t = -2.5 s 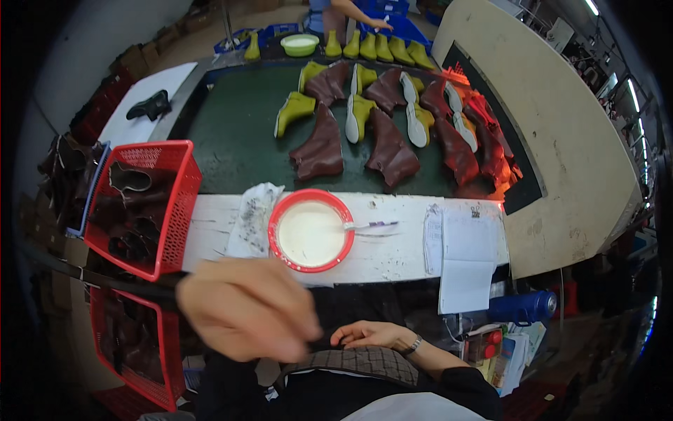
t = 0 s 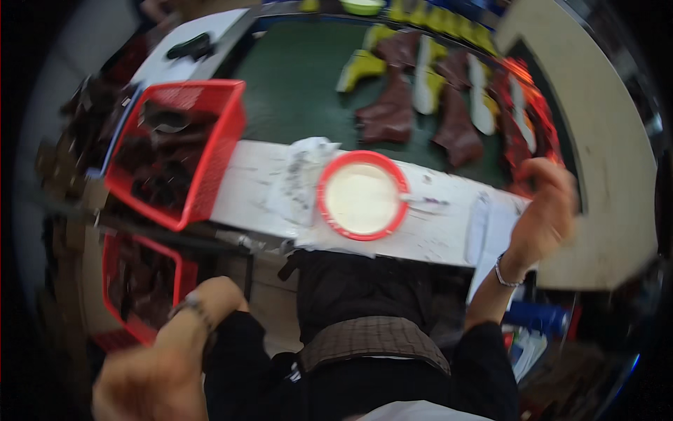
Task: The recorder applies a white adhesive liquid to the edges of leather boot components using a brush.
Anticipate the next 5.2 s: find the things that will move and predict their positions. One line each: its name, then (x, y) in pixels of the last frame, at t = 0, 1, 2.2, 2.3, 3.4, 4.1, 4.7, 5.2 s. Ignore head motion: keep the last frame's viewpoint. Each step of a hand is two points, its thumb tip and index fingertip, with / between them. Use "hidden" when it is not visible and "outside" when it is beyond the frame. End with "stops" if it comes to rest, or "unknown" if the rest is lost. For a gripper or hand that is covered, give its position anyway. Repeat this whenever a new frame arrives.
brown leather boot upper: hidden (190, 102) (283, 157) (279, 160) (266, 163) stops
right hand: (554, 191)/(541, 166) (464, 193)/(454, 200) (177, 377)/(170, 370) (173, 372)/(168, 362) (241, 385)/(215, 375) (268, 346)/(242, 327) (332, 247)/(328, 236) (473, 189)/(480, 187)

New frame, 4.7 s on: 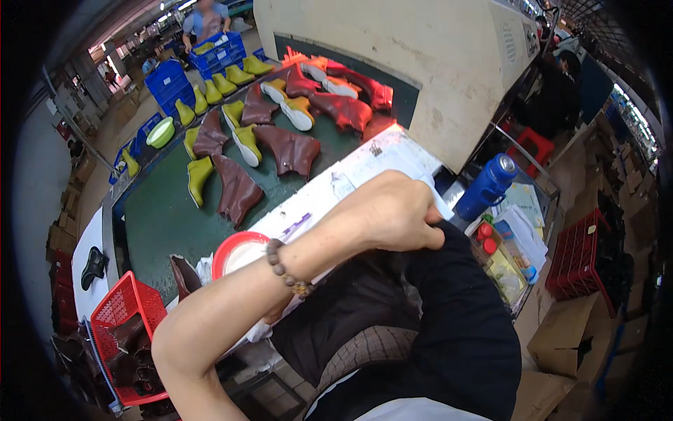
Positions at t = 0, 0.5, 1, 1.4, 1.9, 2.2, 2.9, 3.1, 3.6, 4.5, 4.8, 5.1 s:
white and purple toothbrush: (293, 226) (293, 226) (293, 226) (293, 226) (293, 226) (293, 226) (293, 226) (293, 226) (293, 226) (293, 226) (276, 237) (265, 250)
brown leather boot upper: (185, 278) (185, 278) (185, 278) (185, 278) (185, 278) (185, 278) (185, 278) (185, 278) (185, 278) (185, 278) (184, 309) (175, 322)
left hand: (435, 236)/(419, 228) (444, 288)/(455, 250) (460, 315)/(470, 300) (453, 288)/(452, 271) (464, 299)/(470, 283) (400, 313)/(406, 285) (209, 294)/(171, 277) (203, 278)/(167, 265) (241, 157)/(235, 172) (154, 252)/(150, 252) (197, 296)/(163, 280) (174, 318)/(162, 305)
right hand: (265, 322)/(257, 318) (298, 192)/(302, 185) (342, 184)/(345, 178) (365, 193)/(366, 187) (357, 230)/(353, 225) (334, 244)/(326, 240) (303, 238)/(290, 228) (307, 232)/(291, 217) (310, 230)/(300, 210) (303, 226)/(295, 212) (293, 235)/(285, 231) (277, 245)/(274, 239)

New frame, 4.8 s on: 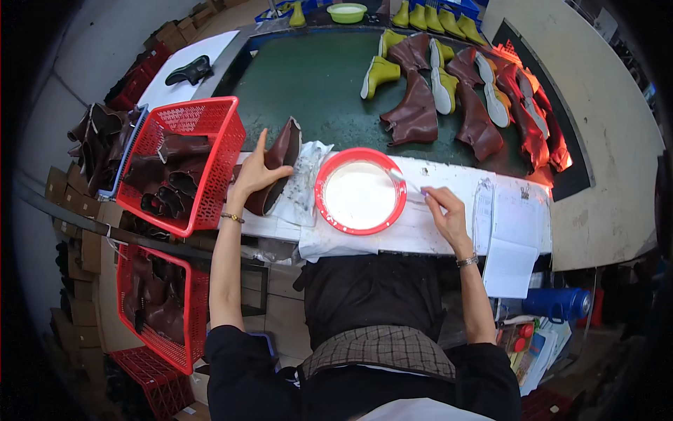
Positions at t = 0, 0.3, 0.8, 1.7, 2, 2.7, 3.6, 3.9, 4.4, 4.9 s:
white and purple toothbrush: (414, 186) (398, 188) (385, 187) (367, 154) (390, 188) (399, 191) (392, 147) (387, 174) stops
brown leather boot upper: (271, 172) (262, 184) (307, 249) (301, 214) (269, 194) (274, 188) (345, 217) (327, 205) (319, 183) (313, 172)
left hand: (288, 168)/(266, 128) (254, 174)/(251, 151) (315, 235)/(323, 215) (296, 198)/(290, 179) (284, 194)/(243, 158) (273, 233)/(249, 189) (317, 272)/(316, 227) (311, 259)/(300, 218) (317, 236)/(292, 197) (321, 231)/(287, 192)
right hand: (428, 198)/(425, 189) (411, 194)/(412, 187) (399, 188)/(398, 177) (377, 165)/(377, 158) (400, 188)/(402, 183) (410, 193)/(413, 189) (403, 156)/(404, 147) (393, 177)/(393, 166) (390, 186)/(389, 176) (391, 181)/(392, 169)

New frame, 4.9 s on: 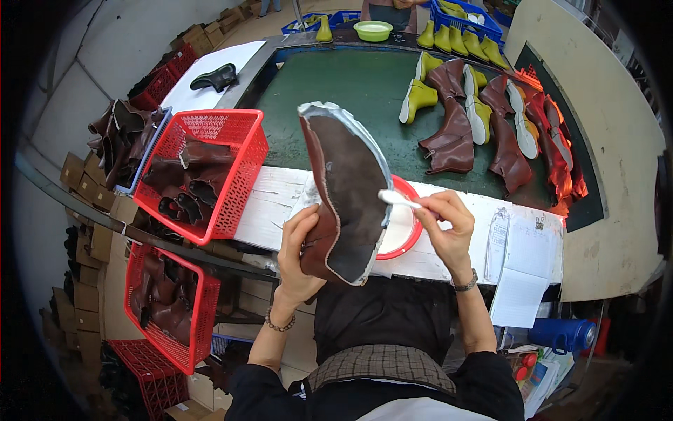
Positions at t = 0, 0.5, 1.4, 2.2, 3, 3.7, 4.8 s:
white and purple toothbrush: (410, 204) (402, 203) (411, 213) (402, 217) (413, 215) (387, 218) (461, 179)
brown leather boot upper: (343, 198) (325, 181) (290, 171) (308, 246) (317, 247) (356, 270) (320, 148)
left hand: (345, 256)/(316, 216) (333, 237)/(305, 205) (290, 224)/(268, 192) (266, 273)/(277, 235) (269, 273)/(283, 231) (301, 293)/(331, 254) (313, 169)/(310, 145)
right hand: (418, 212)/(420, 200) (411, 213)/(413, 201) (417, 218)/(421, 214) (408, 220)/(409, 211) (419, 212)/(421, 209) (406, 215)/(404, 208) (457, 188)/(455, 187)

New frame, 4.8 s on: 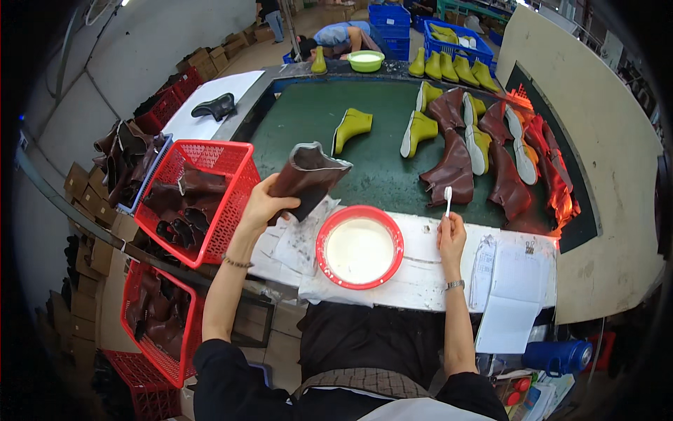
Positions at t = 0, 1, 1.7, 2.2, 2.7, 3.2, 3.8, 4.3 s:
white and purple toothbrush: (448, 208) (450, 206) (444, 208) (443, 207) (394, 246) (396, 249) (364, 262) (391, 248)
brown leather boot upper: (307, 181) (387, 161) stops
brown leather boot upper: hidden hidden (122, 316) (274, 239) (277, 232) (278, 265) (297, 266) (284, 233)
left hand: (298, 202)/(297, 179) (174, 247)/(184, 248) (141, 335)/(140, 330) (242, 263)/(246, 254) (293, 231)/(261, 198) (273, 259)/(277, 239) (287, 260)/(290, 234) (291, 246)/(268, 207)
right hand: (445, 218)/(443, 216) (449, 215)/(447, 213) (442, 221)/(441, 217) (442, 220)/(440, 216) (401, 248)/(401, 241) (410, 253)/(410, 245) (376, 265)/(376, 257) (397, 249)/(399, 245)

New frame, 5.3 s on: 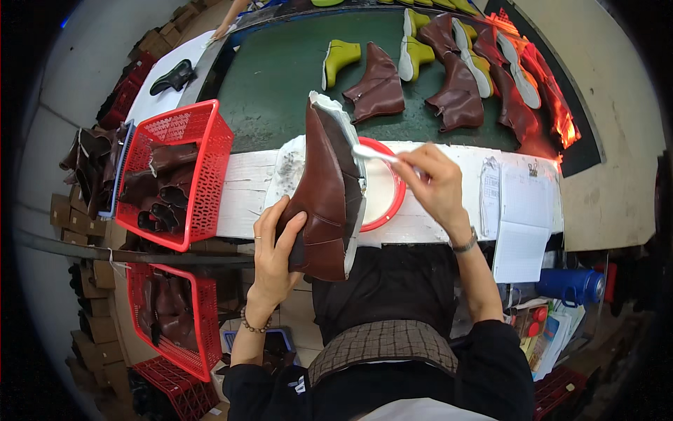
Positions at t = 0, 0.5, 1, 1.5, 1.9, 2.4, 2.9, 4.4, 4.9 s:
white and purple toothbrush: (386, 157) (370, 216) (392, 180) (378, 180) (365, 171) (335, 193) (395, 177) (429, 123) (427, 122)
brown leather boot upper: (326, 195) (291, 153) (282, 199) (285, 222) (328, 232) (365, 256) (302, 213) (363, 27) (363, 27)
brown leather boot upper: (173, 157) (173, 157) (173, 157) (173, 157) (173, 157) (173, 157) (173, 157) (171, 161) (158, 140)
left hand: (305, 248)/(301, 211) (297, 207)/(267, 175) (256, 240)/(242, 208) (259, 268)/(247, 230) (285, 272)/(296, 244) (310, 278)/(334, 261) (273, 261)/(283, 234) (192, 175)/(180, 154) (145, 137)/(141, 131)
right hand: (395, 167)/(399, 158) (381, 219)/(381, 207) (399, 176)/(400, 171) (390, 181)/(388, 172) (384, 172)/(380, 162) (360, 185)/(352, 175) (402, 180)/(398, 172) (428, 134)/(424, 134) (427, 134)/(424, 134)

